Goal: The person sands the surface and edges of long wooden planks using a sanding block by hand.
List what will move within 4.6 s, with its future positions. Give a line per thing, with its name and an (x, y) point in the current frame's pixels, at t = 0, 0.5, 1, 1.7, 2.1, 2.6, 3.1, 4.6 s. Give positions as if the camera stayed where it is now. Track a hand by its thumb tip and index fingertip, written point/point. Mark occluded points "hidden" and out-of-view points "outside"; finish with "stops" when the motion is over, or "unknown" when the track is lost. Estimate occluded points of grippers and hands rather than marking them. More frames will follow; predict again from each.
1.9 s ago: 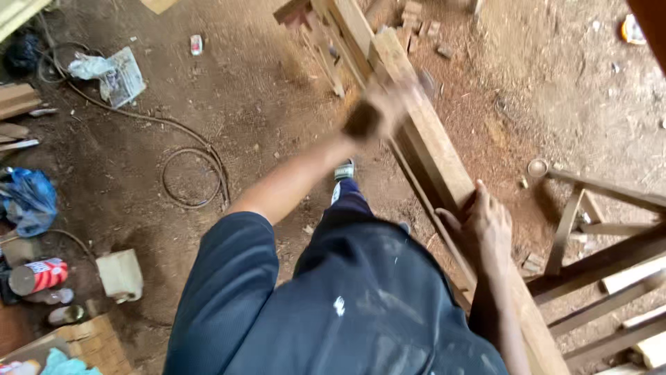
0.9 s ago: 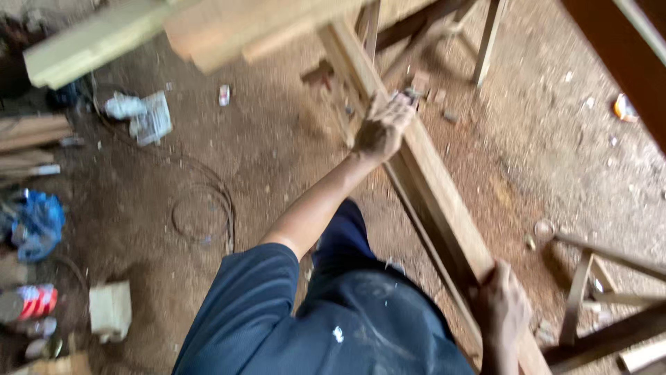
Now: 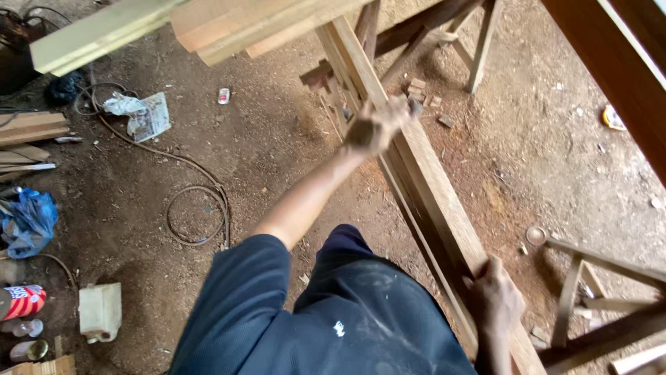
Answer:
small folded sandpaper block: (411, 107) (428, 83) (408, 105) (432, 133) (448, 173) (445, 158) (458, 191) (462, 207)
long light wooden plank: (505, 312) (512, 295) (501, 330) (491, 350) (487, 332) (481, 313) (488, 300) (468, 283)
left hand: (419, 138)/(425, 139) (398, 87)/(403, 101) (393, 118)/(409, 107) (445, 119)/(460, 114) (442, 130)/(456, 128) (438, 141)/(450, 142) (429, 193)/(440, 197) (437, 209)/(456, 208)
right hand: (464, 274)/(487, 270) (467, 254)/(494, 275) (447, 254)/(477, 273) (446, 240)/(461, 253) (439, 233)/(455, 248) (424, 223)/(454, 235) (432, 220)/(461, 234) (451, 240)/(495, 238)

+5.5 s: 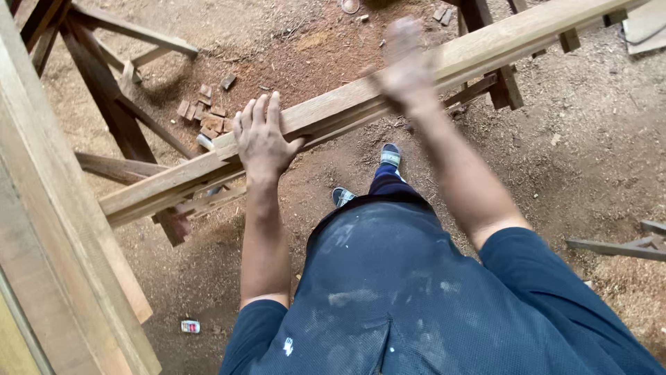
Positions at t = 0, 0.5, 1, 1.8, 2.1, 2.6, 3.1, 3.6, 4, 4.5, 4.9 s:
small folded sandpaper block: (403, 36) (429, 39) (478, 23) (379, 67) (414, 48) (511, 23) outside outside (569, 54) (660, 31) outside
long light wooden plank: (442, 65) (455, 67) (449, 72) (431, 76) (415, 80) (429, 86) (444, 78) (456, 76) (460, 95) (498, 97) (511, 87)
left hand: (308, 141)/(273, 95) (283, 131)/(270, 93) (317, 141)/(286, 115) (346, 145)/(322, 107) (360, 140)/(341, 103) (394, 130)/(372, 96) (422, 120)/(410, 69) (425, 123)/(415, 71) (496, 120)/(494, 66) (541, 102)/(553, 57) (541, 98)/(554, 70)
right hand: (364, 70)/(397, 25) (382, 74)/(417, 31) (411, 61)/(456, 15) (350, 126)/(369, 63) (407, 64)/(421, 38) (455, 60)/(494, 16) (486, 36)/outside (622, 0)/outside (582, 62)/(574, 54) outside/(661, 41) outside

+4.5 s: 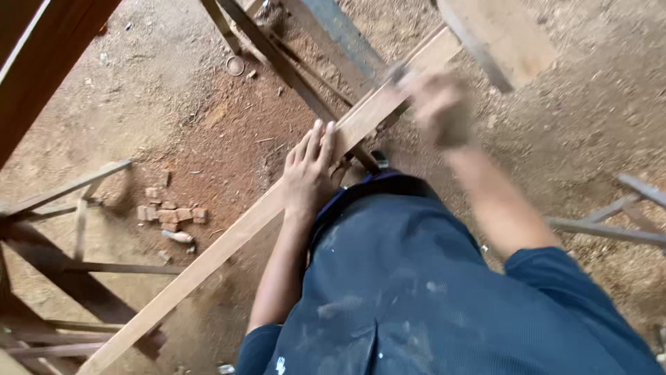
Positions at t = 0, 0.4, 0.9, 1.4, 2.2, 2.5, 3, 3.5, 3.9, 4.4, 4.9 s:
small folded sandpaper block: (399, 76) (451, 37) (443, 41) (440, 26) (443, 39) (474, 52) (413, 49) (431, 37) (436, 36) (388, 80) (312, 155)
long light wooden plank: (297, 185) (302, 174) (305, 170) (303, 167) (299, 170) (299, 167) (294, 164) (278, 187) (285, 194) (263, 206) (259, 242)
left hand: (344, 167)/(327, 128) (341, 164)/(336, 136) (342, 163)/(338, 130) (341, 159)/(337, 128) (340, 157)/(335, 128) (340, 150)/(335, 123) (339, 150)/(333, 120) (342, 150)/(337, 119) (350, 159)/(316, 114) (313, 180)/(254, 152) (297, 227)/(242, 201)
right hand: (410, 78)/(408, 82) (439, 51)/(433, 71) (443, 29)/(438, 44) (455, 31)/(445, 36) (456, 52)/(445, 47) (483, 64)/(482, 45) (429, 65)/(415, 43) (429, 54)/(414, 49) (423, 59)/(410, 51) (403, 90)/(384, 84) (338, 168)/(314, 152)

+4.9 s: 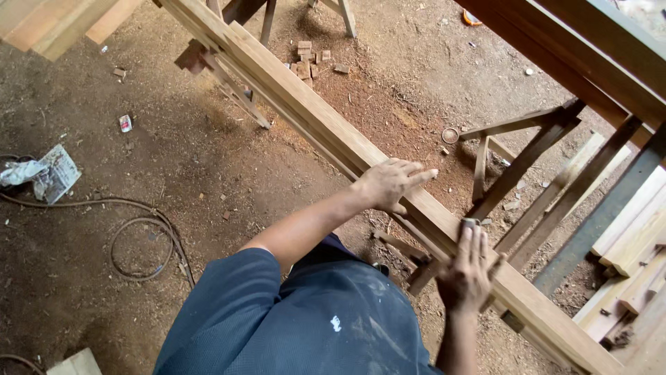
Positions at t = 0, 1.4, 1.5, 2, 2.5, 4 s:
small folded sandpaper block: (469, 229) (313, 87) (316, 93) (344, 137) (327, 114) (334, 112)
long light wooden plank: (390, 179) (348, 124) (349, 126) (365, 140) (389, 137) (400, 147)
left hand: (405, 216)/(436, 168) (314, 89)/(323, 60) (313, 95)/(326, 77) (333, 128)/(343, 119) (323, 106)/(329, 101) (325, 101)/(341, 102)
right hand: (457, 253)/(474, 231) (314, 109)/(310, 86) (307, 113)/(311, 92) (343, 137)/(366, 114) (355, 131)/(371, 106) (367, 127)/(383, 125)

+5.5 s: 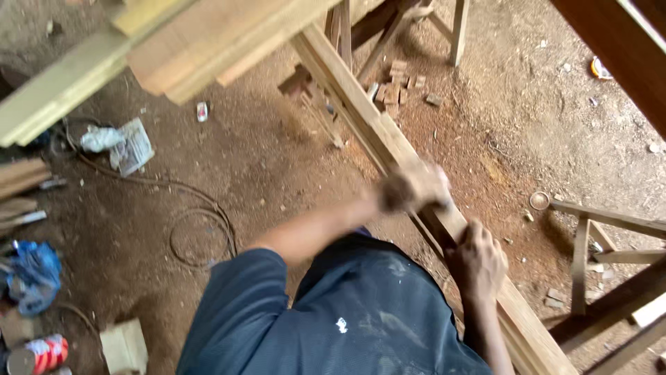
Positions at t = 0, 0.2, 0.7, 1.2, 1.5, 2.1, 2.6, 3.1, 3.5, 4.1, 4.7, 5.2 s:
small folded sandpaper block: (439, 194) (390, 151) (405, 108) (368, 126) (417, 139) (404, 110) (444, 141) (490, 254) (466, 235) (500, 292) outside outside
long light wooden plank: (499, 292) (491, 288) (486, 278) (501, 297) (501, 290) (507, 286) (520, 284) (531, 322) (522, 331) (519, 338) (505, 334) (497, 323)
left hand: (445, 179)/(443, 182) (400, 148)/(404, 154) (397, 109)/(406, 107) (359, 114)/(369, 121) (409, 119)/(404, 124) (396, 102)/(387, 106) (412, 171)/(440, 147) (423, 191)/(456, 156) (418, 236)/(455, 220) (417, 248)/(459, 227) (453, 336)/(510, 337) (469, 329)/(517, 344)
right hand: (447, 232)/(471, 229) (415, 225)/(460, 201) (401, 166)/(430, 177) (403, 169)/(434, 181) (403, 167)/(435, 180) (402, 171)/(438, 182) (401, 164)/(446, 138) (486, 285)/(504, 265) (424, 253)/(477, 253) (452, 291)/(508, 295) outside outside

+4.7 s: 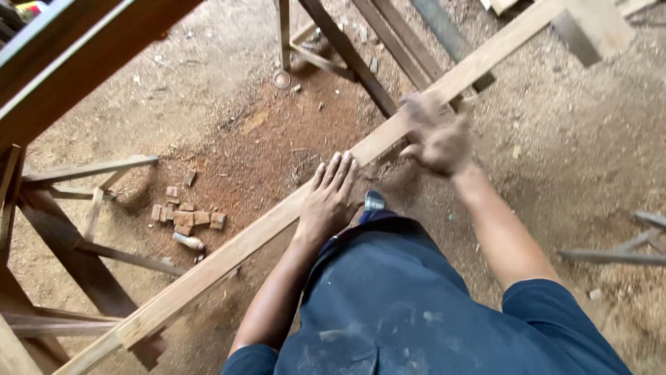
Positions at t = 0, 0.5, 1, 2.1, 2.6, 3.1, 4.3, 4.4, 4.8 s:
small folded sandpaper block: (414, 106) (471, 66) (530, 44) (516, 23) (515, 23) (532, 10) (517, 32) (510, 46) (522, 29)
long light wooden plank: (354, 158) (348, 161) (356, 158) (357, 151) (361, 145) stops
left hand: (364, 204)/(352, 159) (356, 187)/(360, 149) (368, 184)/(359, 142) (476, 84)/(483, 53) (476, 78)/(484, 45) (478, 79)/(481, 36) (477, 79)/(468, 42) stops
right hand: (402, 150)/(405, 99) (442, 108)/(445, 63) (476, 99)/(491, 52) (533, 30)/(516, 26) (533, 32)/(518, 26) (543, 33)/(530, 23) (510, 42)/(516, 33) (511, 46)/(513, 40) (522, 33)/(519, 37)

